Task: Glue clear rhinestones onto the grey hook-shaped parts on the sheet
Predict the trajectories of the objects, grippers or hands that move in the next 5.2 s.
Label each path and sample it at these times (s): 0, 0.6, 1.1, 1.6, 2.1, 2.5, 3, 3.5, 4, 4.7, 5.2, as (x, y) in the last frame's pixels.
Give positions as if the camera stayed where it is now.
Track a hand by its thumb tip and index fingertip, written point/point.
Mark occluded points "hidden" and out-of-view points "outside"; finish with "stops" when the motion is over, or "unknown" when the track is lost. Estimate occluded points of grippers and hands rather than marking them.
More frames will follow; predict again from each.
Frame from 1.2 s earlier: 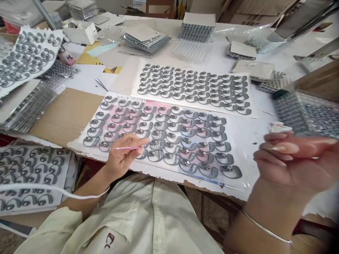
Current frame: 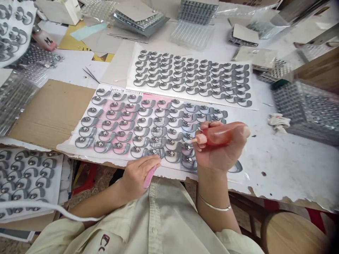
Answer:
red glue squeeze bottle: (222, 135) (222, 135) (213, 137) (200, 165) (185, 164) (207, 151) (176, 140) (169, 141) stops
pink tweezers: (150, 176) (140, 171) (142, 181) (140, 184) (137, 187) (140, 185) (143, 186) (146, 188) stops
left hand: (157, 166)/(163, 161) (153, 168)/(157, 164) (153, 167)/(156, 163) (149, 169)/(154, 165) (147, 172)/(151, 167) (149, 169)/(153, 164) stops
right hand: (244, 126)/(213, 128) (243, 126)/(213, 128) (228, 129)/(202, 129) (212, 149)/(190, 160) (192, 152)/(179, 160) (219, 139)/(199, 147) (169, 137)/(168, 139) (159, 138)/(161, 144) stops

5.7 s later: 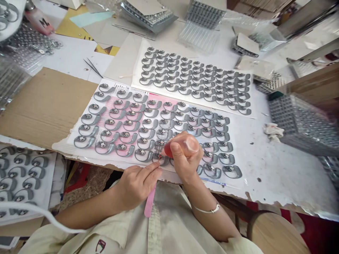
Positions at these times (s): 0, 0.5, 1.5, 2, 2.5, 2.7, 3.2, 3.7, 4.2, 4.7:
red glue squeeze bottle: (181, 147) (184, 147) (186, 151) (187, 154) (190, 157) (189, 156) (188, 156) (187, 157) (184, 156) (183, 157)
pink tweezers: (151, 196) (151, 195) (149, 191) (145, 183) (143, 170) (142, 168) (140, 164) (139, 160) stops
left hand: (156, 174)/(161, 170) (155, 174)/(161, 170) (152, 172)/(160, 169) (152, 169)/(160, 167) (154, 165)/(159, 164) (155, 164)/(158, 164) (155, 163)/(158, 162) (155, 161)/(157, 159) stops
right hand: (172, 142)/(172, 149) (175, 141)/(174, 148) (175, 145)/(175, 151) (174, 148)/(176, 153) (177, 151)/(179, 156) (178, 151)/(179, 156) (176, 151)/(177, 156) (174, 153)/(176, 156) (173, 153)/(173, 156) (172, 153)/(172, 156)

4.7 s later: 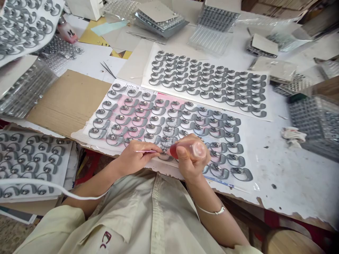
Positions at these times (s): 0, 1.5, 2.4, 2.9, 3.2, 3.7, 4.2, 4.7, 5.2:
red glue squeeze bottle: (188, 150) (262, 111) (200, 123) (194, 126) (189, 126) (189, 127) (190, 126) (190, 127) (194, 127)
pink tweezers: (147, 152) (140, 147) (163, 168) (162, 172) stops
left hand: (159, 153)/(162, 153) (160, 148)/(161, 146) (167, 150)/(170, 147) (166, 155)/(169, 151) stops
right hand: (177, 146)/(177, 148) (260, 102)/(236, 117) (193, 118)/(192, 121) (183, 121)/(185, 126) (178, 123)/(181, 127) (177, 123)/(179, 129) (177, 123)/(180, 128) (177, 124)/(180, 129) (182, 123)/(184, 129)

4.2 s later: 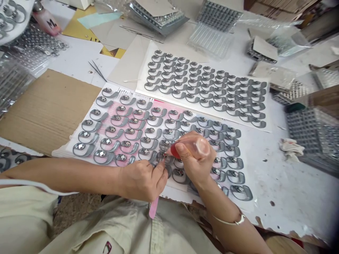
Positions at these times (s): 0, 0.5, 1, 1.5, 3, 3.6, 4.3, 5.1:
red glue squeeze bottle: (190, 147) (190, 149) (195, 149) (192, 149) (193, 156) (192, 156) (195, 156) (197, 151)
pink tweezers: (155, 200) (155, 200) (155, 200) (154, 200) (148, 174) (151, 157) (151, 151) (149, 152)
left hand: (162, 178)/(165, 171) (163, 177)/(165, 170) (161, 177)/(165, 170) (162, 177)/(165, 170) (155, 162)/(159, 163) (161, 157)/(164, 162) (160, 156)/(163, 159) (160, 157)/(162, 159)
right hand: (176, 142)/(178, 148) (175, 143)/(179, 150) (181, 143)/(183, 150) (178, 143)/(181, 150) (176, 149)/(181, 155) (177, 150)/(181, 155) (181, 149)/(183, 154) (184, 143)/(185, 150)

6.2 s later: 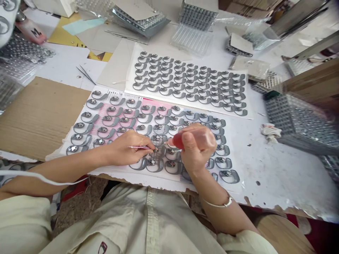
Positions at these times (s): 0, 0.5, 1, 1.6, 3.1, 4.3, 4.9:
red glue squeeze bottle: (193, 140) (278, 119) (236, 109) (207, 101) (169, 118) stops
pink tweezers: (140, 147) (142, 142) (120, 112) (142, 154) (135, 172) stops
left hand: (151, 150)/(153, 153) (153, 145)/(157, 144) (140, 116)/(138, 115) (153, 144)/(159, 144) (148, 152)/(151, 149) stops
right hand: (185, 132)/(184, 138) (271, 105)/(250, 114) unknown

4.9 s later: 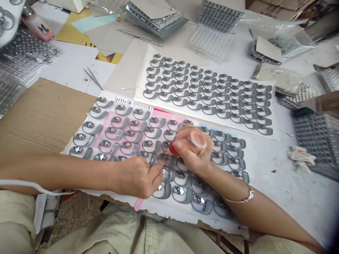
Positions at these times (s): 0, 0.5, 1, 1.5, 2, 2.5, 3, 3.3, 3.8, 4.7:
red glue squeeze bottle: (188, 143) (189, 147) (220, 129) (207, 148) (201, 155) (198, 155) (198, 162) (199, 165) (199, 168) (198, 172)
pink tweezers: (140, 201) (139, 201) (139, 199) (140, 198) (140, 199) (139, 198) (139, 199) (139, 198) (139, 198) (142, 175)
left hand: (155, 175)/(159, 171) (156, 176)/(158, 171) (155, 172)/(158, 171) (154, 171)/(156, 171) (155, 172)/(157, 171) (156, 173)/(157, 171) (157, 171)/(155, 172) (155, 171)/(155, 172) (155, 171)/(156, 171) (150, 166)/(155, 168)
right hand: (173, 141)/(177, 145) (172, 145)/(178, 146) (216, 117)/(208, 127) (197, 143)/(198, 141) (190, 151)/(191, 146) (186, 152)/(188, 146) (182, 159)/(187, 153) (183, 161)/(187, 156) (183, 164)/(187, 159) (183, 166)/(185, 161)

